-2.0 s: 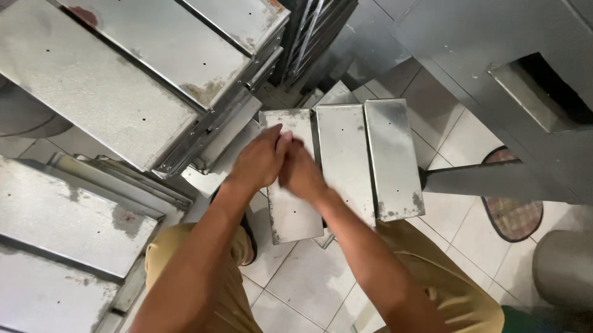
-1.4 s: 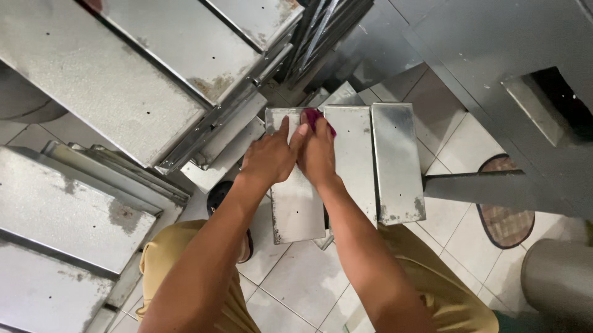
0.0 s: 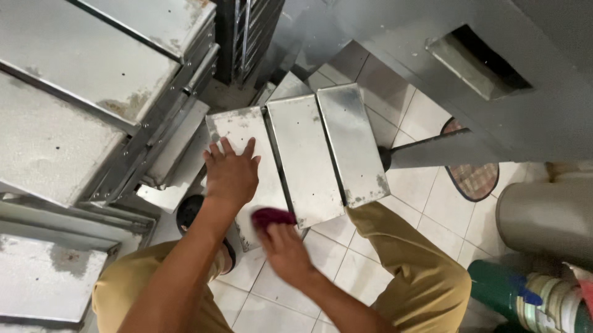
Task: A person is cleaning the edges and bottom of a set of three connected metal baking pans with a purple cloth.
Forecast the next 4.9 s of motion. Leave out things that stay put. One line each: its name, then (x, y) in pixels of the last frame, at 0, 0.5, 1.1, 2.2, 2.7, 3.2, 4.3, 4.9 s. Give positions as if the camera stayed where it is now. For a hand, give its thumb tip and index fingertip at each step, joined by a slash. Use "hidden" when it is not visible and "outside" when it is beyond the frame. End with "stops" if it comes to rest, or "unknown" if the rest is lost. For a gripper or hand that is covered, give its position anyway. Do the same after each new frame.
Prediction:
purple cloth: (272, 220) (265, 200) (249, 212) (273, 215) (293, 192) (315, 199) (300, 122) (278, 124)
left hand: (258, 157)/(250, 143) (260, 151)/(252, 148) (255, 144)/(245, 148) (258, 157)/(243, 136) (272, 187)/(260, 138) (287, 196)/(273, 138) (286, 196)/(253, 139) (285, 194)/(253, 140)
right hand: (267, 244)/(258, 232) (252, 221)/(257, 204) (231, 237)/(235, 219) (268, 236)/(259, 225) (290, 204)/(287, 198) (315, 206)/(305, 198) (292, 135)/(291, 114) (272, 143)/(261, 126)

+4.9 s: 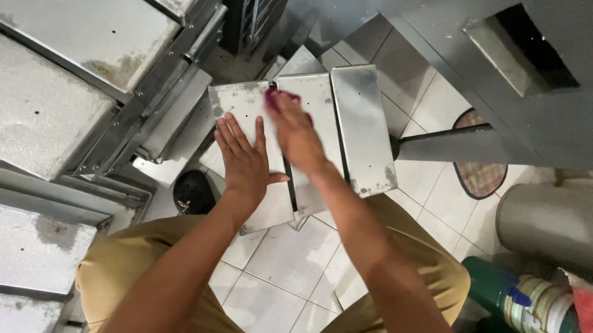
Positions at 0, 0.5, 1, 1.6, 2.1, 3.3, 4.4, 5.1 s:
purple cloth: (285, 105) (286, 98) (247, 105) (247, 195) (251, 126) (302, 207) (355, 165) (341, 107)
left hand: (286, 181)/(257, 120) (271, 172)/(250, 116) (208, 115)/(207, 102) (221, 119)/(228, 111) (241, 129)/(231, 130) (306, 168)/(275, 126) (311, 168)/(281, 129) (307, 164)/(278, 126)
right hand: (277, 124)/(266, 105) (276, 122)/(263, 95) (236, 120)/(221, 97) (235, 211)/(223, 192) (238, 145)/(231, 121) (306, 213)/(302, 192) (358, 174)/(357, 148) (336, 119)/(340, 97)

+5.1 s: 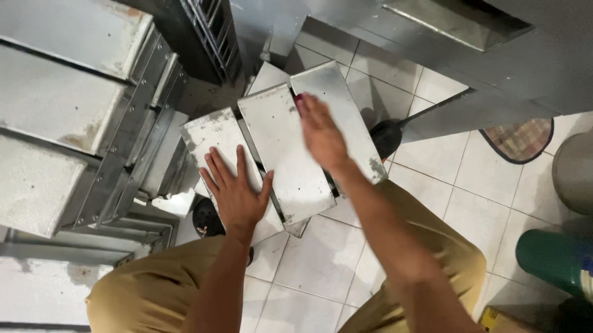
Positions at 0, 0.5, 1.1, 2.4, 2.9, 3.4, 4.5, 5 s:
purple cloth: (306, 109) (265, 141) (285, 104) (315, 181) (257, 127) (287, 105) (253, 124) (267, 138)
left hand: (276, 174)/(239, 145) (273, 172)/(239, 146) (265, 171)/(229, 148) (266, 172)/(228, 149) (256, 169)/(229, 149) (249, 170)/(229, 149) (254, 170)/(229, 149) (256, 169)/(229, 149)
right hand: (304, 122)/(302, 100) (264, 140)/(250, 120) (276, 122)/(267, 99) (312, 199)/(306, 177) (254, 132)/(245, 113) (275, 120)/(271, 95) (254, 134)/(242, 118) (275, 154)/(259, 136)

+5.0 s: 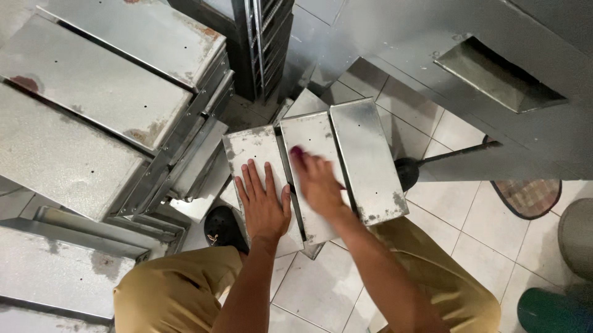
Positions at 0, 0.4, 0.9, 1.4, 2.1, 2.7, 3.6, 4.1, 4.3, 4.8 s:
purple cloth: (302, 159) (308, 166) (323, 151) (322, 136) (327, 196) (305, 201) (269, 148) (268, 146) (250, 149) (251, 148)
left hand: (291, 187)/(269, 164) (287, 187)/(269, 164) (285, 186)/(269, 162) (299, 189)/(269, 163) (291, 187)/(269, 164) (277, 192)/(277, 176) (283, 160)/(280, 141) (284, 158)/(280, 136) (267, 157)/(255, 137) (269, 157)/(260, 136)
right hand: (306, 175)/(296, 156) (307, 179)/(299, 159) (317, 165)/(309, 147) (314, 152)/(312, 131) (329, 209)/(323, 190) (311, 220)/(297, 200) (369, 187)/(384, 161) (343, 187)/(380, 149) stops

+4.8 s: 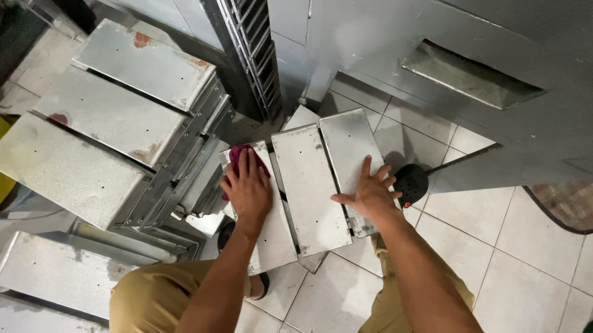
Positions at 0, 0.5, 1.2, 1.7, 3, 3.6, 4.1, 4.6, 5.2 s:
purple cloth: (245, 162) (254, 163) (240, 169) (232, 177) (245, 244) (236, 174) (259, 163) (244, 173) (257, 218)
left hand: (261, 170)/(252, 151) (274, 167)/(268, 147) (262, 169)/(241, 155) (255, 176)/(233, 159) (226, 196)/(226, 204) (207, 182)/(220, 190) (223, 193)/(233, 191) (220, 188)/(230, 181) (231, 177)/(235, 179)
right hand: (333, 197)/(371, 156) (331, 197)/(370, 155) (329, 197)/(370, 155) (330, 198)/(370, 156) (240, 258)/(238, 226) (233, 197)/(225, 175) (258, 178)/(249, 152) (236, 190)/(232, 167) (249, 230)/(239, 204)

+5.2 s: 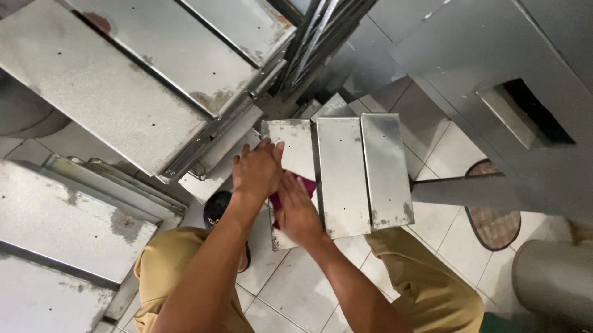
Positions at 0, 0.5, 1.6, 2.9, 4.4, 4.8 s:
purple cloth: (294, 191) (302, 212) (312, 217) (299, 136) (292, 219) (283, 136)
left hand: (282, 144)/(273, 146) (272, 159)/(269, 142) (291, 178)/(293, 158) (290, 175)/(290, 154) (292, 223)/(287, 202) (283, 142)/(276, 121)
right hand: (280, 202)/(278, 174) (288, 222)/(288, 196) (303, 220)/(306, 201) (284, 145)/(285, 126) (351, 179)/(380, 167) (348, 179)/(380, 167)

